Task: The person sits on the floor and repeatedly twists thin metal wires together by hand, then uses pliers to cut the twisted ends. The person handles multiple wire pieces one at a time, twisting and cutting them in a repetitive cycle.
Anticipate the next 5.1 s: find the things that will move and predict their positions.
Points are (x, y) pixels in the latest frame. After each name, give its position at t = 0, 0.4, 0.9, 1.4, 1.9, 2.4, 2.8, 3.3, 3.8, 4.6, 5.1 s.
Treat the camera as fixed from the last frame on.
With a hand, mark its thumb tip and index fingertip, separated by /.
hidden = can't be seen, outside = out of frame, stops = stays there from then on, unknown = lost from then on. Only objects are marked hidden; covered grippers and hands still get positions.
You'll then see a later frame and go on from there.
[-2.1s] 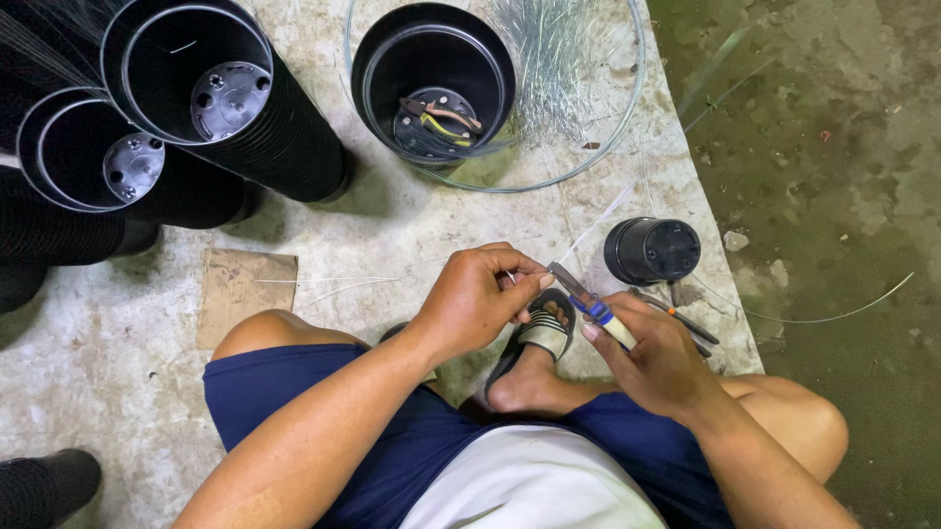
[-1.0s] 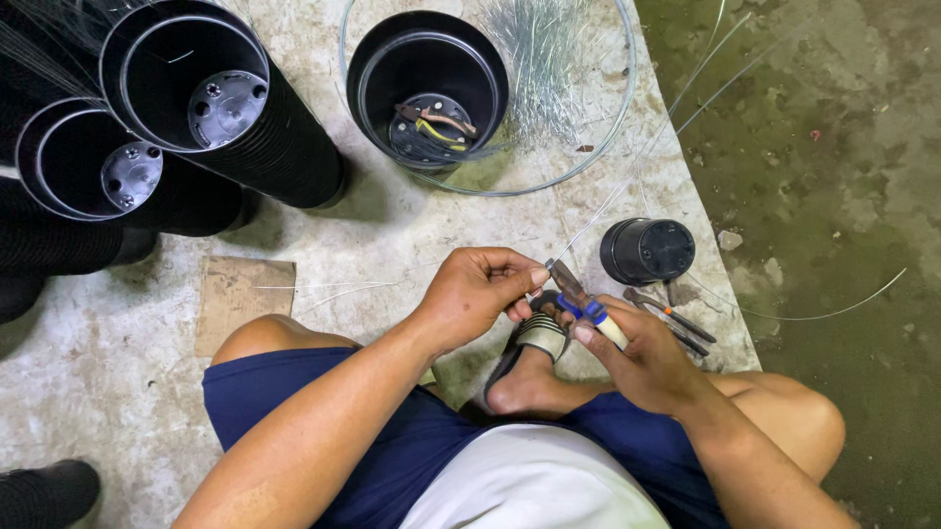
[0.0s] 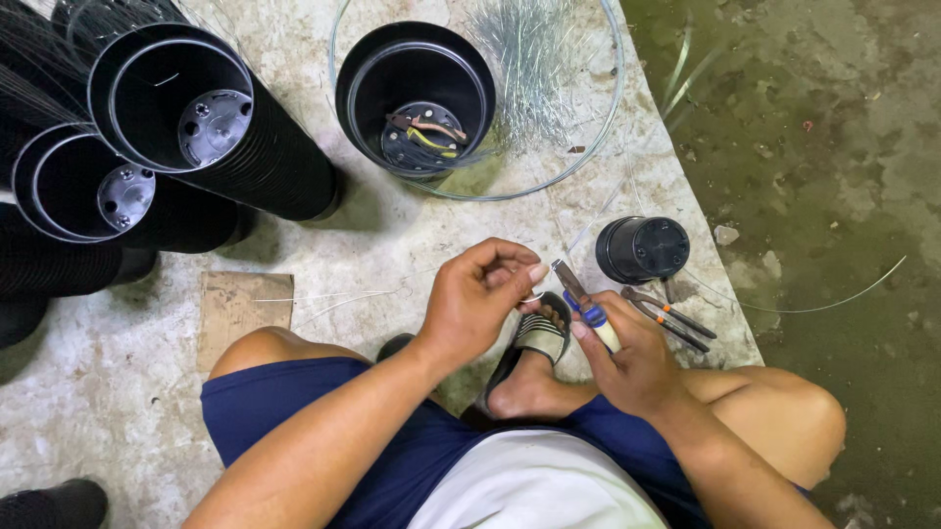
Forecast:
bundle of long thin wires with a twisted end: (640, 154) (651, 169) (636, 162) (631, 156) (642, 174) (657, 176) (671, 184) (661, 182) (670, 183) (683, 188) (686, 185)
left hand: (542, 273)/(542, 265) (523, 277)/(528, 249) (524, 274)/(527, 252) (529, 271)/(531, 260) (531, 273)/(539, 273) (532, 274)/(540, 274) (535, 273)/(543, 278) (530, 272)/(541, 283) stops
right hand: (576, 325)/(576, 313) (564, 320)/(568, 303) (561, 322)/(562, 307) (562, 322)/(560, 309) (562, 326)/(558, 318) (562, 329)/(558, 314) (564, 327)/(562, 314) (563, 327)/(565, 315) (561, 325)/(561, 312) stops

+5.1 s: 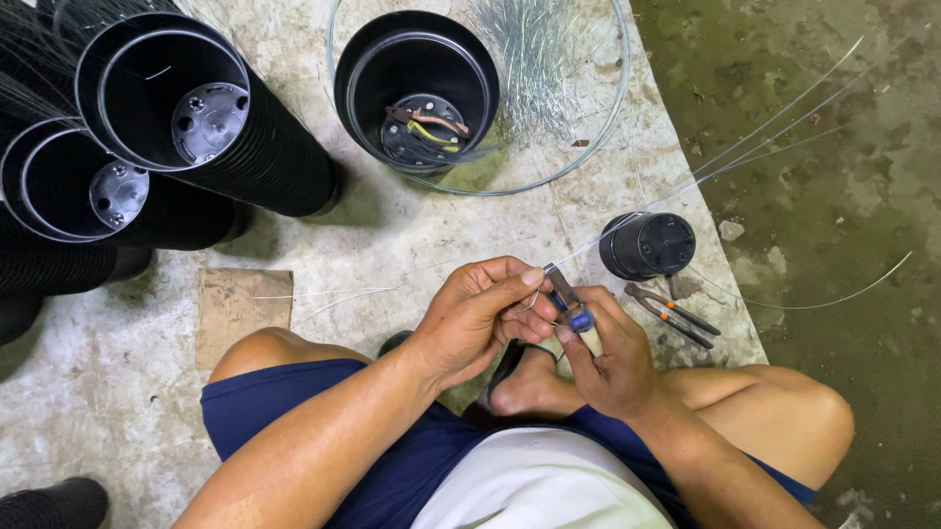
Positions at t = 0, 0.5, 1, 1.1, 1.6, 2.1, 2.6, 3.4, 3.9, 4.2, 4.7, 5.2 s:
bundle of long thin wires with a twisted end: (691, 182) (696, 184) (696, 178) (696, 177) (697, 187) (683, 180) (690, 167) (672, 146) (675, 144) (672, 142) (668, 154) (663, 160)
left hand: (527, 274)/(545, 288) (528, 275)/(544, 289) (535, 282)/(549, 288) (536, 282)/(550, 288) (537, 284)/(550, 290) (539, 297)/(531, 268) (530, 287)/(529, 269) (531, 281)/(528, 268) (529, 275)/(528, 267) (531, 277)/(534, 271) (531, 285)/(545, 288) (540, 289)/(549, 288)

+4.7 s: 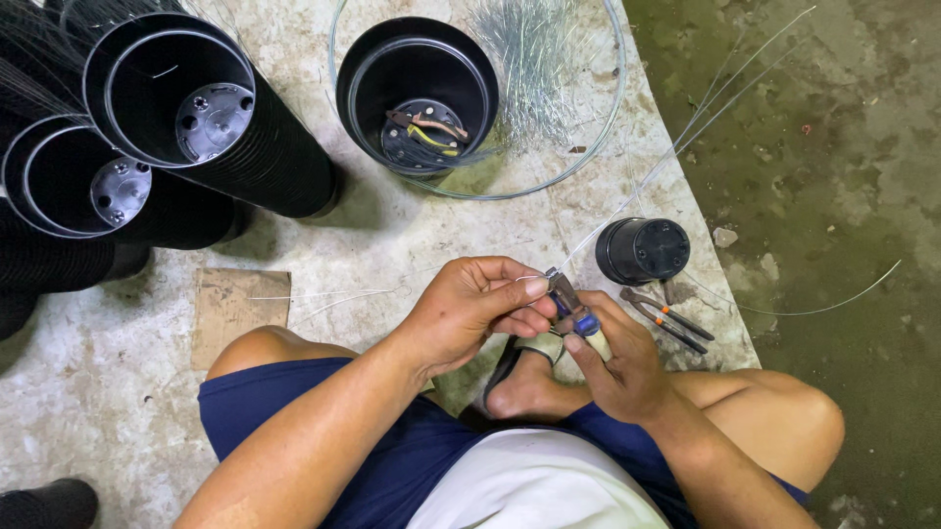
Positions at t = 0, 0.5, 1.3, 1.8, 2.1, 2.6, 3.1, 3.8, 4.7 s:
blue and cream handled pliers: (581, 317) (583, 320) (587, 323) (585, 321) (585, 318) (584, 319) (588, 319) (585, 339) (587, 345)
bundle of long thin wires with a twisted end: (668, 157) (662, 162) (660, 160) (656, 162) (663, 156) (662, 161) (675, 171) (688, 205) (693, 201)
left hand: (532, 284)/(545, 288) (541, 288)/(549, 288) (538, 288)/(548, 297) (542, 292)/(544, 286) (538, 285)/(547, 285) (538, 287)/(547, 289) (538, 290)/(549, 289) (531, 289)/(548, 266) (529, 295)/(551, 272)
right hand: (569, 338)/(565, 322) (573, 333)/(572, 320) (577, 341)/(575, 330) (578, 338)/(578, 323) (576, 340)/(572, 322) (574, 340)/(574, 327) (581, 338)/(580, 325) (609, 355)/(575, 369) (615, 360)/(600, 390)

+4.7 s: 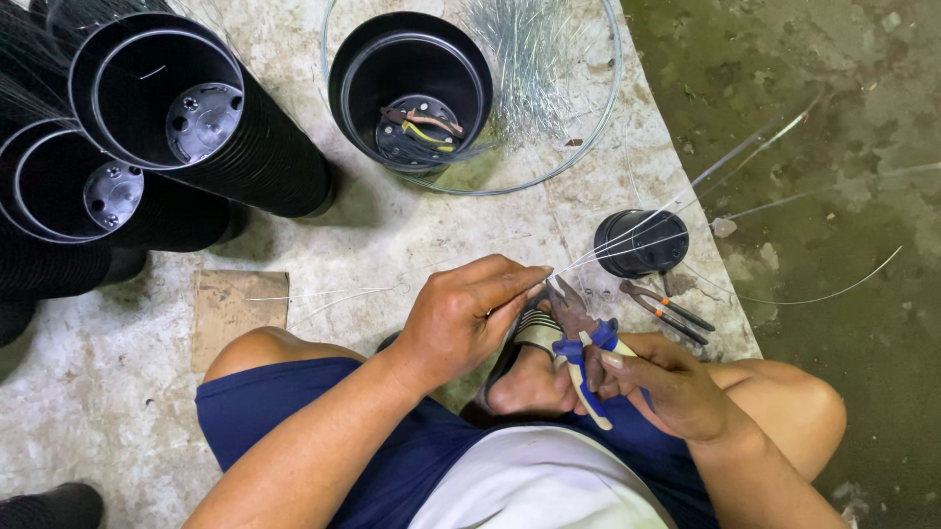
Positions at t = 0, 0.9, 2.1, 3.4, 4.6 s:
blue and cream handled pliers: (585, 344) (587, 343) (585, 342) (578, 337) (666, 229)
bundle of long thin wires with a twisted end: (688, 197) (654, 172) (663, 173) (693, 177) (681, 189)
left hand: (525, 295)/(547, 271) (529, 298)/(548, 271) (521, 314)/(546, 269) (526, 279)/(547, 266) (540, 290)/(549, 291)
right hand: (613, 358)/(599, 389) (618, 359)/(601, 381) (608, 356)/(586, 378) (604, 355)/(584, 377) (652, 245)/(690, 225)

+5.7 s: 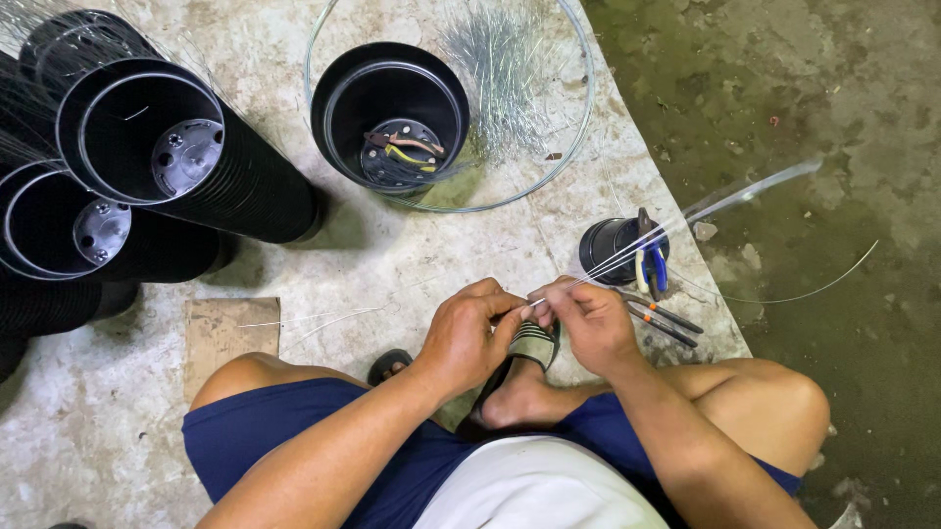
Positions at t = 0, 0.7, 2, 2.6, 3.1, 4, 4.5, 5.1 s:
bundle of long thin wires with a twisted end: (665, 231) (639, 258) (678, 254) (664, 254) (675, 246) (616, 193) (577, 73) hidden
left hand: (522, 312)/(523, 308) (525, 322)/(521, 320) (542, 327)/(545, 326) (537, 321)/(540, 310) (532, 312)/(533, 300) (533, 336)/(527, 309) (541, 358)/(540, 323) (530, 435)/(537, 416)
right hand: (552, 295)/(537, 305) (710, 221)/(685, 228) (824, 184)/(783, 218) (846, 178)/(800, 211) (866, 186)/(817, 214) (557, 283)/(548, 288) (560, 132)/(559, 146) (517, 376)/(513, 375)

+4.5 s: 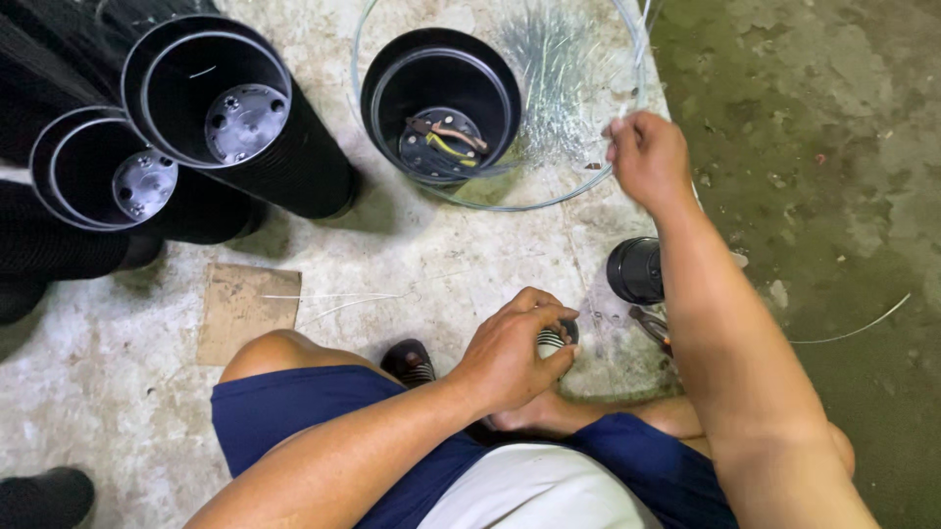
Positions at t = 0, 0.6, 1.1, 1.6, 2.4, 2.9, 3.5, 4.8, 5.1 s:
bunch of loose thin wire strands: (353, 298) (353, 298) (353, 298) (353, 298) (397, 307) (411, 280) (460, 218) (551, 267) (551, 264)
left hand: (570, 353)/(572, 318) (546, 429)/(553, 410) (553, 402)/(553, 390) (530, 351)/(534, 333) (492, 288)/(504, 264) (482, 217)/(484, 198) (470, 213)/(478, 192) (539, 265)/(547, 257) (554, 268)/(558, 266)
right hand: (612, 126)/(608, 140) (525, 368)/(521, 366) (473, 354)/(465, 343) (431, 315)/(421, 306) (539, 268)/(532, 262) (511, 195)/(512, 192) (626, 253)/(629, 247) (586, 254)/(576, 241) (594, 251)/(586, 244)

